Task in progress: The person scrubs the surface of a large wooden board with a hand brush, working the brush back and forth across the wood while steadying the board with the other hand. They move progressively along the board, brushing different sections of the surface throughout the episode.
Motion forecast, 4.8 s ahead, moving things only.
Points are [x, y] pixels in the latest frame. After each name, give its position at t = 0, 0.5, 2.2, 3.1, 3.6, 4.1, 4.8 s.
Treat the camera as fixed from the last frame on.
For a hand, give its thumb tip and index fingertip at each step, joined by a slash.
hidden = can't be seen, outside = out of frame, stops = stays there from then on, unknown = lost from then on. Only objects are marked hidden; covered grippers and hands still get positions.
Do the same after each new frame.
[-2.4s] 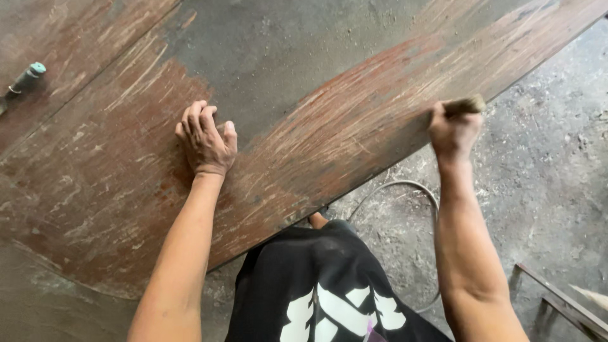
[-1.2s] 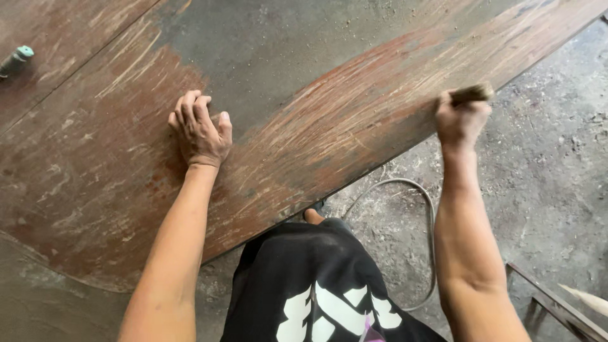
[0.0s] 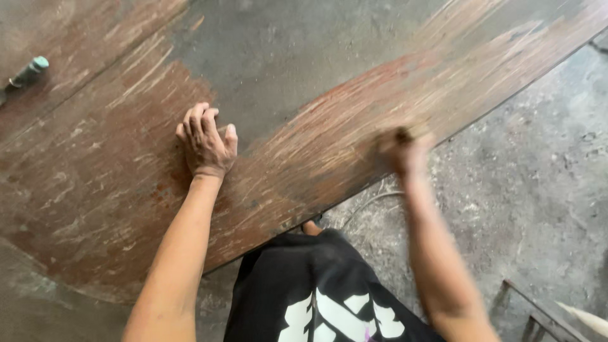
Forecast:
wooden-handled hand brush: [403, 137] [315, 180] [441, 125] [396, 154] [395, 171] [407, 161] [312, 213]
left hand: [230, 128]/[214, 112] [230, 129]/[214, 111] [229, 128]/[213, 112] [238, 116]/[216, 99] [257, 155]/[239, 134] [250, 154]/[229, 132] [253, 154]/[233, 133]
right hand: [383, 133]/[380, 137] [354, 149]/[347, 146] [409, 119]/[412, 140] [381, 146]/[378, 157] [374, 162]/[368, 173] [376, 160]/[369, 172] [310, 209]/[306, 208]

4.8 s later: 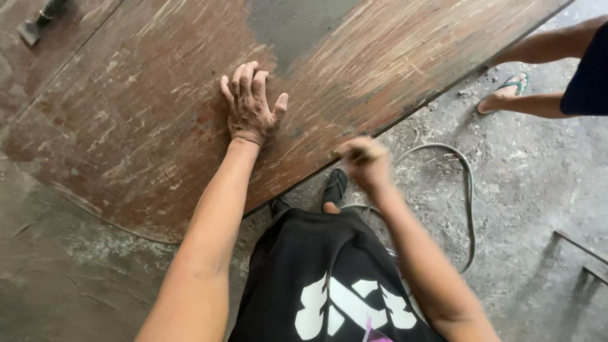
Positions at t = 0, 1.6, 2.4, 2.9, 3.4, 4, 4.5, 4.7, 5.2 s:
wooden-handled hand brush: [353, 154] [426, 109] [443, 100] [395, 115] [326, 145] [442, 74] [409, 92] [332, 132] [392, 94]
left hand: [287, 93]/[265, 72] [303, 87]/[281, 65] [304, 89]/[282, 69] [304, 87]/[284, 68] [306, 92]/[284, 73] [306, 96]/[282, 75] [299, 95]/[285, 78] [298, 94]/[285, 76] [293, 92]/[281, 70]
right hand: [350, 150]/[346, 148] [388, 112]/[395, 122] [398, 105]/[391, 111] [376, 108]/[373, 114] [348, 114]/[343, 117] [397, 79]/[397, 89] [373, 92]/[368, 110] [338, 112]/[340, 123] [354, 101]/[352, 109]

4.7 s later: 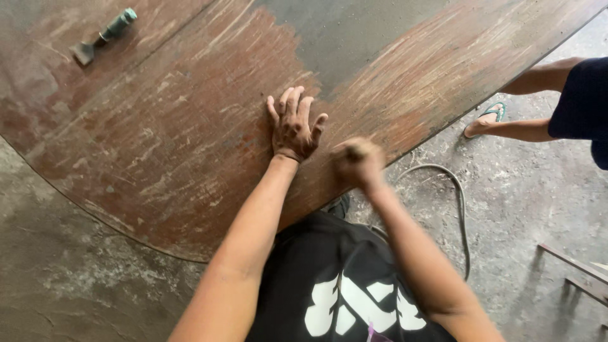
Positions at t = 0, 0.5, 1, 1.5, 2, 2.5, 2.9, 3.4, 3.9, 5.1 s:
wooden-handled hand brush: [353, 152] [409, 118] [405, 122] [341, 155] [379, 125] [434, 86] [420, 82] [510, 76] [499, 76] [405, 153]
left hand: [326, 116]/[310, 101] [322, 114]/[307, 95] [325, 114]/[308, 94] [325, 115]/[308, 94] [326, 116]/[307, 94] [326, 115]/[308, 93] [325, 115]/[308, 95] [316, 115]/[296, 95] [306, 115]/[283, 96] [330, 110]/[303, 92]
right hand: [359, 133]/[361, 144] [372, 123]/[371, 131] [379, 120]/[382, 135] [362, 125]/[361, 134] [370, 112]/[375, 128] [388, 102]/[388, 111] [368, 108]/[373, 121] [462, 83]/[461, 93] [463, 82]/[457, 95] [399, 141]/[404, 152]

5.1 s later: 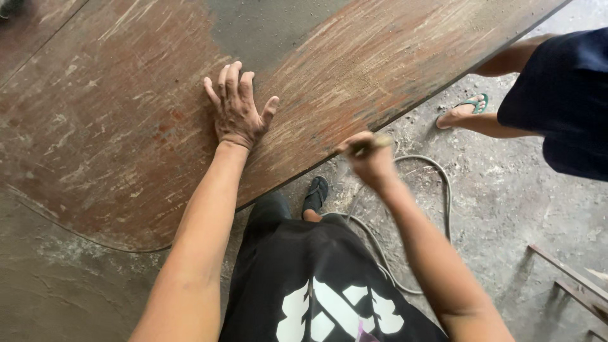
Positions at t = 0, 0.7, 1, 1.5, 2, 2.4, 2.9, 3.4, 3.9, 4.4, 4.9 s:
wooden-handled hand brush: [366, 145] [371, 146] [396, 128] [371, 146] [425, 107] [407, 117] [409, 93] [437, 65] [345, 98] [339, 113] [431, 86]
left hand: [277, 96]/[251, 75] [276, 96]/[252, 75] [277, 96]/[251, 74] [277, 96]/[252, 73] [278, 98]/[253, 75] [278, 98]/[253, 76] [292, 92]/[265, 67] [304, 78]/[274, 53] [267, 102]/[248, 86] [259, 111]/[240, 95] [297, 97]/[279, 82]
right hand: [360, 132]/[365, 144] [386, 113]/[379, 123] [376, 116]/[375, 126] [392, 112]/[386, 118] [411, 98]/[405, 114] [395, 102]/[395, 114] [375, 97]/[376, 102] [403, 76]/[403, 80] [324, 112]/[331, 109] [319, 119]/[323, 116] [397, 87]/[405, 91]

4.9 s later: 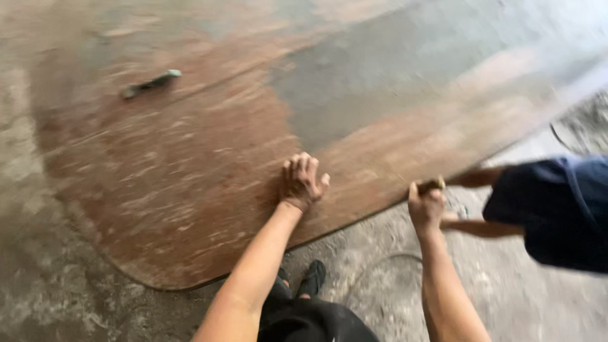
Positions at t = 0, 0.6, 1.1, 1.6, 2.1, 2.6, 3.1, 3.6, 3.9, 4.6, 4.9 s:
wooden-handled hand brush: [430, 185] [424, 185] [353, 219] [312, 225] [327, 221] [323, 199] [322, 185] [353, 167] [453, 154] [472, 94] [350, 146]
left hand: [327, 176]/[315, 162] [319, 175]/[307, 158] [318, 176]/[306, 158] [316, 173]/[304, 156] [314, 171]/[303, 156] [315, 171]/[305, 156] [320, 171]/[310, 158] [332, 167]/[322, 158] [308, 178]/[299, 172] [274, 172]/[257, 167] [274, 174]/[256, 169]
right hand: [404, 182]/[409, 186] [406, 179]/[403, 185] [378, 198]/[374, 205] [341, 207]/[340, 204] [340, 208]/[341, 206] [344, 189]/[342, 187] [355, 176]/[350, 174] [353, 163]/[355, 162] [427, 154]/[430, 151] [458, 92]/[451, 100] [347, 139]/[344, 145]

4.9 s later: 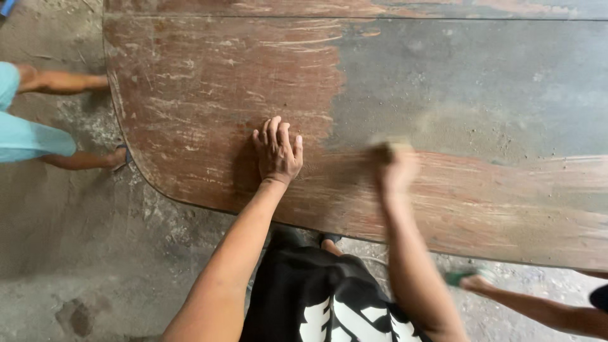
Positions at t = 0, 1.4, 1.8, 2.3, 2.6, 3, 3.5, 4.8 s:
wooden-handled hand brush: [391, 151] [497, 151] [344, 150] [324, 149] [588, 168] [548, 165] [519, 151] [502, 197]
left hand: [300, 136]/[287, 123] [296, 140]/[284, 127] [296, 139]/[284, 125] [297, 139]/[283, 126] [296, 141]/[282, 127] [290, 140]/[277, 125] [292, 139]/[279, 124] [320, 131]/[302, 109]
right hand: [393, 142]/[386, 146] [477, 148]/[469, 140] [384, 151]/[375, 148] [353, 139]/[349, 140] [490, 150]/[480, 166] [492, 152]/[487, 165] [481, 139]/[473, 135] [491, 198]/[496, 188]

